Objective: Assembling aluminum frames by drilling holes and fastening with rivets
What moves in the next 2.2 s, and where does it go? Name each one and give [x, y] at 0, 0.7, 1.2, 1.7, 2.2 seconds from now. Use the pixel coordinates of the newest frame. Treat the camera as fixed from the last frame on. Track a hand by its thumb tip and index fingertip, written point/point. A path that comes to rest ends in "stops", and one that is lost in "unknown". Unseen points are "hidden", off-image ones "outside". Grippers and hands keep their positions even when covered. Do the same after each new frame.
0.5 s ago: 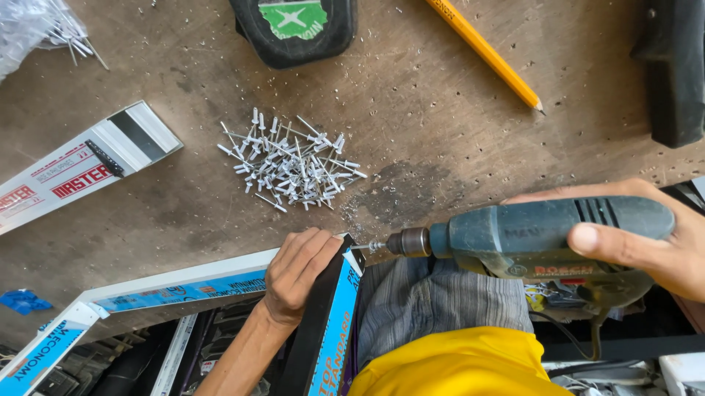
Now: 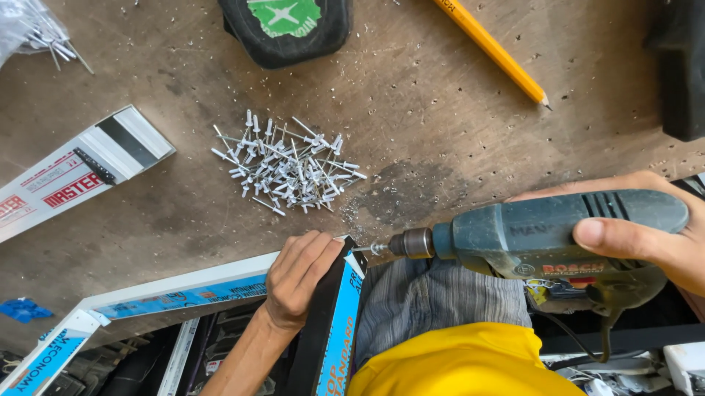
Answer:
teal Bosch electric drill: [548, 236] [548, 245] [549, 265] [547, 259] [546, 254]
right hand: [578, 230]/[519, 208] [577, 244]/[527, 209] [582, 308]/[522, 221] [574, 289]/[507, 219] [576, 282]/[518, 216]

